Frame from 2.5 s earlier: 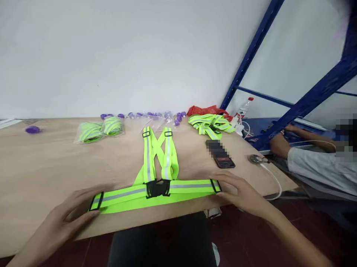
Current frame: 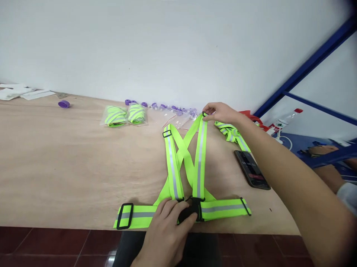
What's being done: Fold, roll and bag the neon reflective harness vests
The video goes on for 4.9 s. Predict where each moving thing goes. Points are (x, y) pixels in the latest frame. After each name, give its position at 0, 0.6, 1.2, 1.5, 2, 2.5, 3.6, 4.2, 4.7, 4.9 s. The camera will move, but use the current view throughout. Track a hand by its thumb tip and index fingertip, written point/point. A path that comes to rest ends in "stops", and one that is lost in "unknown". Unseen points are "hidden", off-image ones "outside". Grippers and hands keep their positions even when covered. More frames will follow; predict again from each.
neon reflective harness vest: (186, 182) (188, 191) (188, 192) (187, 193) (188, 191) (189, 192) (188, 190) (193, 200) (186, 193) (184, 194)
left hand: (182, 224)/(199, 215) (186, 224)/(200, 220) (187, 228)/(201, 219) (184, 228)/(200, 219) (185, 229)/(201, 220) (188, 228)/(201, 222) (188, 225)/(201, 222) (143, 239)/(159, 229) unknown
right hand: (202, 119)/(202, 114) (198, 138)/(195, 133) (173, 138)/(169, 131) (171, 137)/(168, 135) (171, 133)/(166, 130) (170, 133)/(170, 130) (173, 133)/(168, 132) (274, 190)/(268, 184) (252, 224)/(246, 217) (247, 229)/(245, 214)

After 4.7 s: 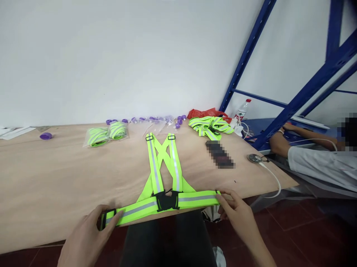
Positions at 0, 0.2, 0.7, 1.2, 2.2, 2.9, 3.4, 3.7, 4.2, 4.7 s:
neon reflective harness vest: (165, 185) (163, 186) (163, 187) (163, 186) (163, 181) (163, 179) (162, 175) (163, 177) (167, 172) (167, 172)
right hand: (216, 194)/(217, 192) (216, 200)/(217, 190) (213, 197)/(209, 188) (208, 198)/(206, 184) (215, 190)/(212, 184) (203, 187)/(219, 170) (163, 198)/(160, 185) (161, 203)/(158, 190) (160, 207)/(151, 196) (153, 225)/(153, 202)

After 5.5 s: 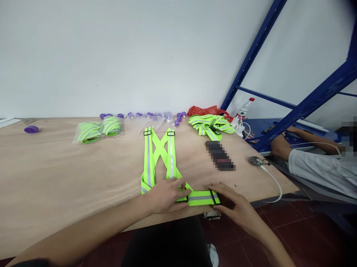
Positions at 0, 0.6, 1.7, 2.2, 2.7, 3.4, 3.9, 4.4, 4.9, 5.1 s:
neon reflective harness vest: (163, 174) (163, 172) (163, 171) (161, 170) (160, 169) (161, 168) (165, 175) (167, 185) (166, 177) (167, 169)
left hand: (187, 204)/(190, 192) (187, 218)/(190, 188) (190, 229)/(187, 205) (155, 213)/(163, 200) (159, 201)/(158, 199) (159, 202)/(165, 190) (157, 210)/(163, 196) (156, 219)/(163, 210) (162, 207)/(166, 196) (162, 193)/(162, 194)
right hand: (212, 203)/(207, 186) (214, 181)/(213, 167) (160, 202)/(155, 185) (155, 206)/(149, 186) (171, 202)/(159, 189) (179, 196)/(168, 186) (182, 214)/(175, 200) (190, 218)/(181, 212) (192, 201)/(180, 197) (186, 190)/(180, 191)

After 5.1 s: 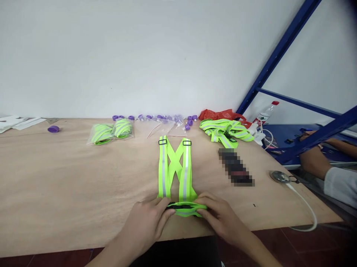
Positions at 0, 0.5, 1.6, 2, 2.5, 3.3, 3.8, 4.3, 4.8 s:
neon reflective harness vest: (177, 181) (177, 186) (175, 191) (181, 186) (183, 174) (181, 172) stops
left hand: (171, 209)/(171, 208) (169, 196)/(173, 194) (166, 223)/(176, 200) (169, 212)/(180, 194) (176, 178)/(179, 182) (174, 169)/(177, 170) (172, 170)/(174, 174) (173, 176)/(177, 176) (175, 178)/(173, 180)
right hand: (197, 208)/(190, 208) (197, 202)/(190, 196) (205, 229)/(185, 207) (202, 222)/(192, 205) (198, 186)/(194, 182) (195, 182)/(189, 174) (192, 178)/(186, 172) (195, 186)/(184, 175) (186, 192)/(178, 177)

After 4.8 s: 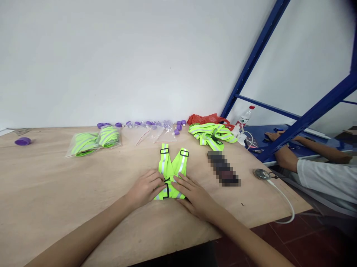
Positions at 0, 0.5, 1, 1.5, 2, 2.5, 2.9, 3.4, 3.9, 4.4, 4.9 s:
neon reflective harness vest: (172, 177) (173, 176) (172, 171) (173, 166) (173, 165) stops
left hand: (166, 186)/(164, 188) (159, 199)/(169, 188) (163, 182)/(170, 179) (170, 157)/(171, 161) (168, 157)/(172, 156) (169, 159)/(171, 153) (171, 161)/(173, 156) (171, 160)/(173, 158) (170, 159)/(173, 158) (169, 159)/(173, 157) (170, 170)/(170, 160)
right hand: (177, 199)/(169, 184) (179, 199)/(170, 183) (180, 182)/(175, 169) (178, 167)/(179, 170) (177, 163)/(176, 160) (177, 163)/(175, 161) (174, 166)/(171, 156) (176, 162)/(175, 158) (178, 161)/(176, 159) (174, 177)/(171, 157) (175, 174)/(174, 162)

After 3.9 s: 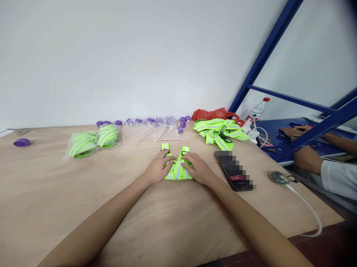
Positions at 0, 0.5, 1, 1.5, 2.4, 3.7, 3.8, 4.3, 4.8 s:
neon reflective harness vest: (177, 166) (177, 166) (177, 164) (176, 160) (177, 162) (182, 160) (182, 159) (183, 161) (183, 164)
left hand: (173, 161)/(176, 159) (172, 161)/(176, 158) (174, 173)/(173, 162) (172, 166)/(173, 159) (167, 150)/(162, 150) (176, 155)/(171, 150) (176, 154)/(171, 150) (176, 156)/(173, 151) (178, 154)/(178, 156)
right hand: (182, 163)/(180, 160) (178, 181)/(174, 158) (178, 178)/(178, 164) (179, 165)/(179, 161) (183, 156)/(183, 151) (193, 151)/(191, 150) (194, 150)/(191, 148) (184, 160)/(183, 154) (185, 162)/(185, 156)

